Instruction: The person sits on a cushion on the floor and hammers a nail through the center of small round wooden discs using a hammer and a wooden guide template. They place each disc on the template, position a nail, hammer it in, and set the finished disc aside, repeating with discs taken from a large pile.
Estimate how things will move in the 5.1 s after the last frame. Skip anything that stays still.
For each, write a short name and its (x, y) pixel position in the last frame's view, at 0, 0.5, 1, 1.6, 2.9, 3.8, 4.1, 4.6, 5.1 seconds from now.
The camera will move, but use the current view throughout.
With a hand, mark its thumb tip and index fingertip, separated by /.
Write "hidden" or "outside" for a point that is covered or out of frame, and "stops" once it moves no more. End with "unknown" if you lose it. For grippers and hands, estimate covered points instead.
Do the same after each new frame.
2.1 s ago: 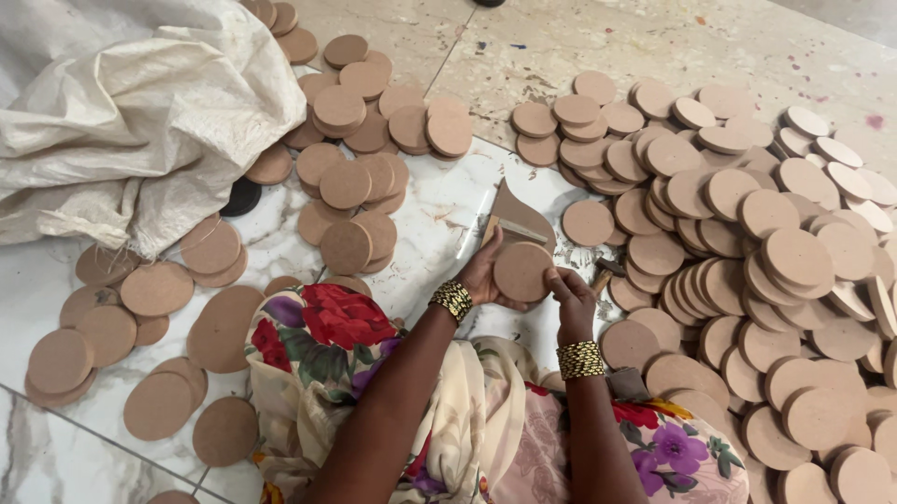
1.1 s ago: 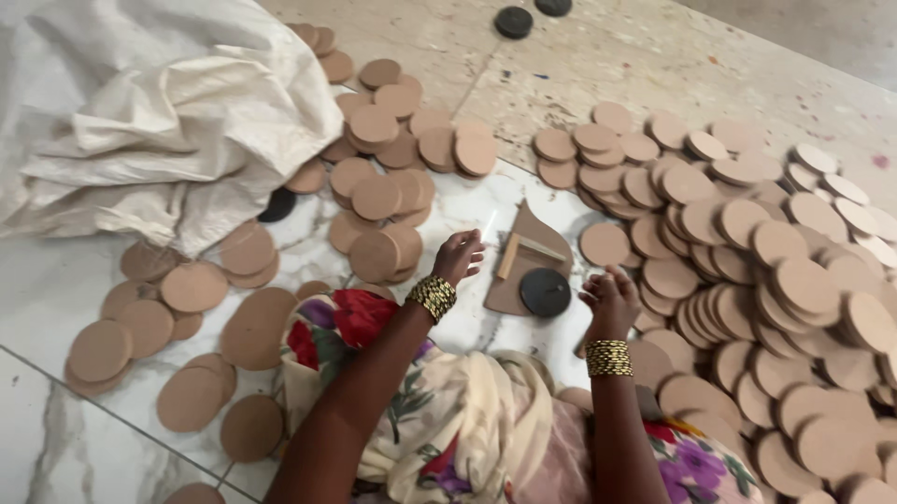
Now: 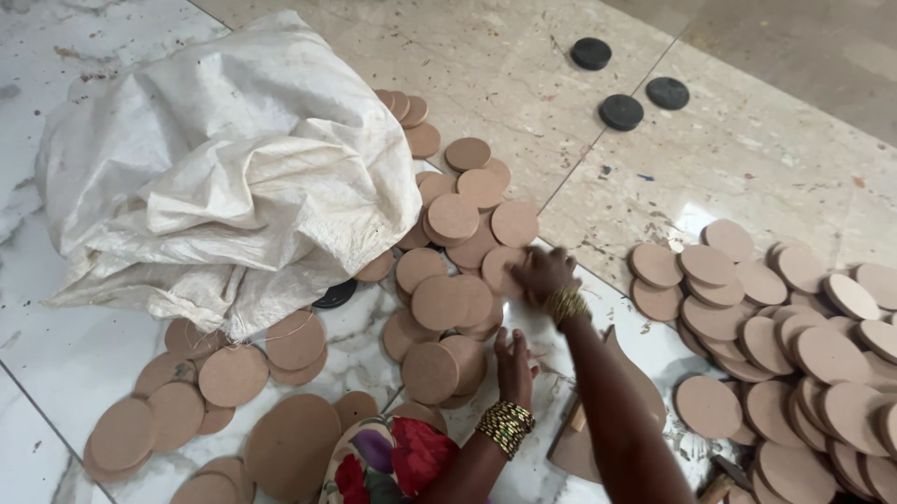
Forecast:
round wooden disc: hidden hidden (638, 401) (598, 409) hidden hidden hidden hidden hidden
round wooden disc: (505, 269) (495, 309) stops
black disc with nail: (624, 456) (624, 456) (624, 456) (624, 456) (611, 425) stops
left hand: (516, 334)/(506, 330) (513, 330)/(503, 329) (566, 379)/(554, 361) (588, 393)/(584, 383) (577, 395)/(583, 380) (580, 419)/(593, 392) (574, 414)/(584, 381) (575, 419)/(587, 387) (592, 425)/(604, 414)
right hand: (501, 267)/(524, 247) (529, 360)/(545, 342) (667, 421)/(670, 416) (664, 466)/(678, 447) (592, 457)/(634, 423) (610, 441)/(624, 421) (591, 450)/(627, 427) (588, 447)/(631, 422) (607, 452)/(637, 421)

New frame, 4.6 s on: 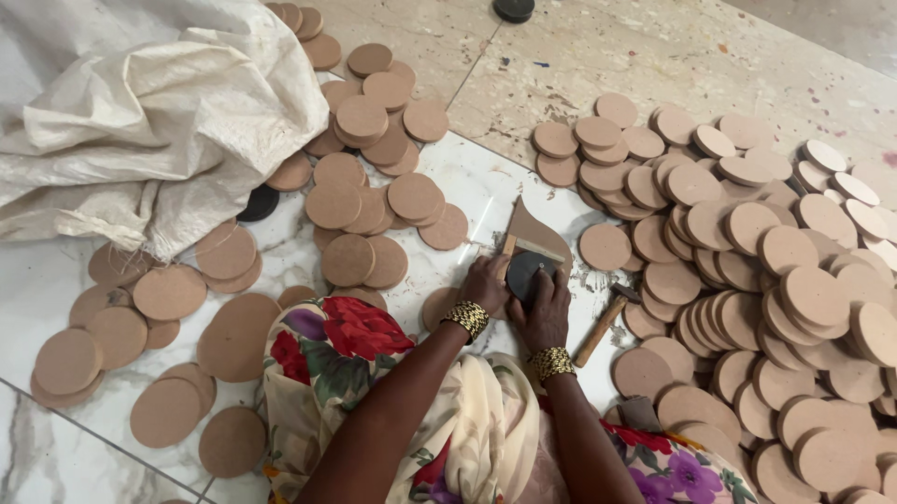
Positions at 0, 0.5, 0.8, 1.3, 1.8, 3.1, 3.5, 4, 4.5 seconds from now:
left hand: (502, 284)/(508, 255) (516, 285)/(524, 274) (514, 284)/(524, 275) (508, 272)/(516, 256) (522, 299)/(507, 233) (507, 272)/(506, 248) (513, 264)/(515, 245) (541, 271)/(539, 265) (534, 269)/(535, 263)
right hand: (512, 300)/(543, 271) (529, 302)/(550, 270) (539, 274)/(538, 264) (541, 271)/(544, 267) (540, 268)/(545, 266) (533, 305)/(544, 273) (530, 302)/(540, 271) (537, 301)/(543, 278) (546, 265)/(548, 257)

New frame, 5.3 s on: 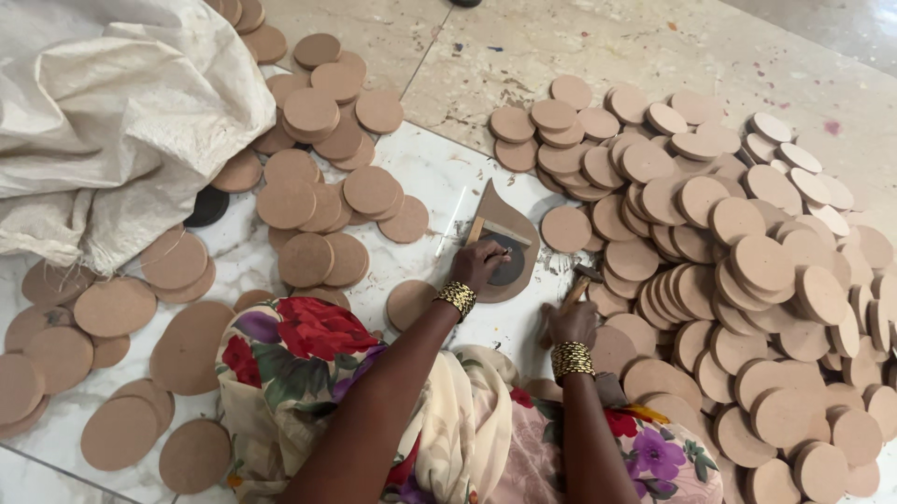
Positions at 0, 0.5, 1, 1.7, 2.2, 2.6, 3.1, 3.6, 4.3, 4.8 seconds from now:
round wooden disc: hidden hidden hidden hidden hidden hidden hidden (471, 257) (502, 279) (783, 329)
black disc with nail: (502, 262) (503, 261) (504, 260) (503, 260) (501, 260) (496, 257) (499, 274) (523, 280) stops
hammer with wooden handle: (573, 298) (546, 271) (565, 256) (534, 277) (571, 294) (561, 301) stops
left hand: (510, 256)/(501, 253) (509, 258)/(502, 252) (511, 257)/(502, 253) (511, 257)/(502, 253) (493, 243)/(492, 229) (468, 240)/(464, 239) (481, 242)/(501, 243) (428, 223)/(484, 228) (472, 238)/(496, 257) (455, 321)/(431, 255)
right hand: (547, 303)/(582, 306) (548, 290)/(557, 273) (566, 284)/(581, 256) (538, 294)/(548, 262) (562, 299)/(586, 278) (477, 277)/(500, 246) (491, 300)/(503, 279) (530, 281)/(544, 269) (522, 287)/(526, 285) (642, 287)/(638, 275)

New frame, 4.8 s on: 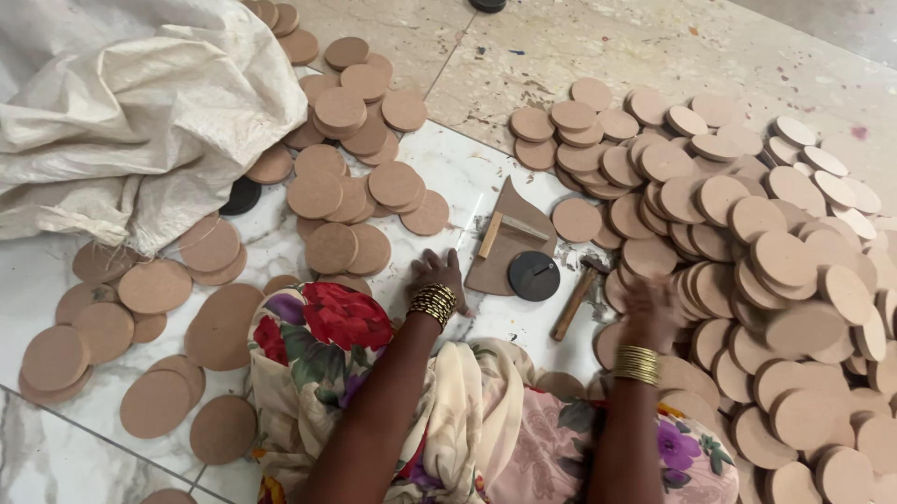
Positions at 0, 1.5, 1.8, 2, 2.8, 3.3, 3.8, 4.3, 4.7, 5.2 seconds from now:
black disc with nail: (534, 276) (510, 274) (512, 274) (517, 269) (513, 268) stops
left hand: (472, 313)/(450, 249) (481, 266)/(478, 246) (492, 265)/(488, 242) (492, 267)/(490, 241) (485, 264)/(492, 243) (484, 266)/(497, 245) (483, 265)/(496, 244) (510, 273)/(516, 254) (513, 279)/(517, 250) (510, 273)/(513, 238)
right hand: (659, 283)/(655, 272) (499, 298)/(521, 266) (508, 304)/(534, 268) (515, 296)/(544, 262) (511, 297)/(534, 265) (508, 299)/(527, 258) (507, 297)/(524, 253) (505, 298)/(523, 257) (515, 299)/(528, 255) (514, 290)/(531, 250)

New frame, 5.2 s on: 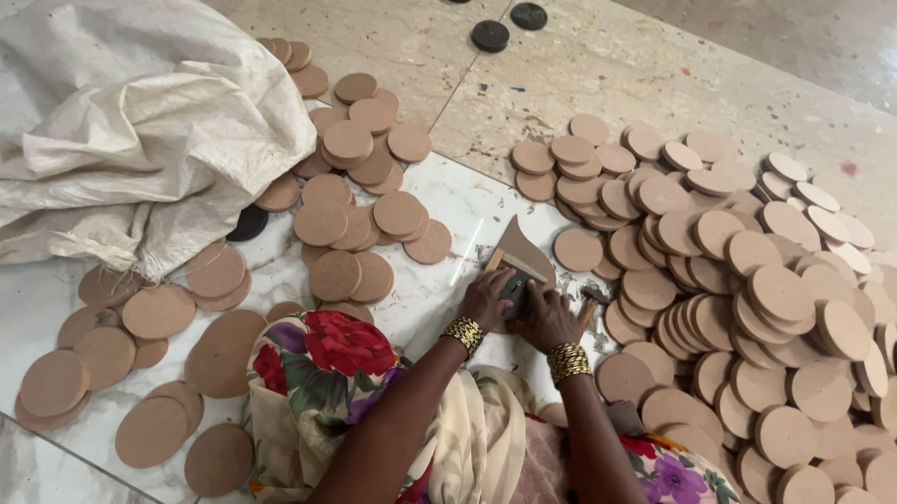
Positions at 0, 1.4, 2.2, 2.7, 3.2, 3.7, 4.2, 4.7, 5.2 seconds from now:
black disc with nail: (514, 291) (517, 295) (515, 298) (518, 295) (518, 294) (518, 295) (524, 292) (554, 290) (529, 294)
hammer with wooden handle: (584, 316) (590, 314) (542, 307) (580, 285) (559, 288) (579, 325) stops
left hand: (511, 302)/(514, 267) (524, 291)/(518, 285) (523, 291)/(517, 287) (524, 291)/(518, 285) (525, 292)/(518, 286) (523, 289)/(522, 264) (497, 263)/(494, 260) (478, 255)/(512, 258) (487, 260)/(518, 281)
right hand: (515, 320)/(532, 280) (573, 312)/(583, 300) (546, 333)/(557, 313) (584, 327)/(605, 303) (569, 327)/(585, 305) (575, 329)/(592, 315) (510, 311)/(529, 293) (555, 306)/(560, 291) (528, 310)/(540, 290)

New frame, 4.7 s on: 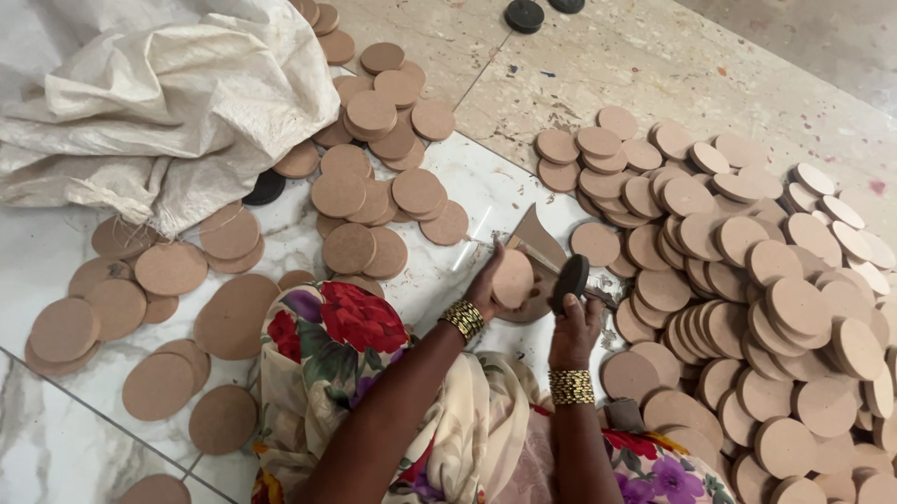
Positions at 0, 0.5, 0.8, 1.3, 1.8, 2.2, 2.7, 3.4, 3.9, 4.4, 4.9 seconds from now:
round wooden disc: (510, 279) (515, 291) (567, 292) (671, 321) (626, 319) stops
round wooden disc: (444, 221) (444, 221) (444, 221) (444, 221) (445, 221) (502, 235) (515, 248) hidden hidden hidden hidden
black disc with nail: (569, 283) (542, 285) (528, 286) (528, 286) (528, 286) (528, 286) (563, 286) (529, 289) stops
left hand: (494, 241)/(528, 247) (504, 247)/(532, 271) (509, 253)/(520, 275) (469, 234)/(437, 215) (470, 234)/(422, 199) (521, 253)/(478, 209) (530, 272)/(496, 217) (501, 280)/(497, 262) (498, 281)/(500, 260) (498, 283)/(500, 259) (521, 291)/(525, 268)
right hand: (569, 299)/(575, 284) (540, 300)/(554, 281) (591, 301)/(593, 298) (595, 304)/(593, 300) (549, 313)/(555, 306) (540, 308)/(558, 291) (549, 297)/(568, 287) (512, 309)/(538, 283) (517, 324)/(550, 286) (526, 322)/(550, 286) (523, 317)/(545, 289)

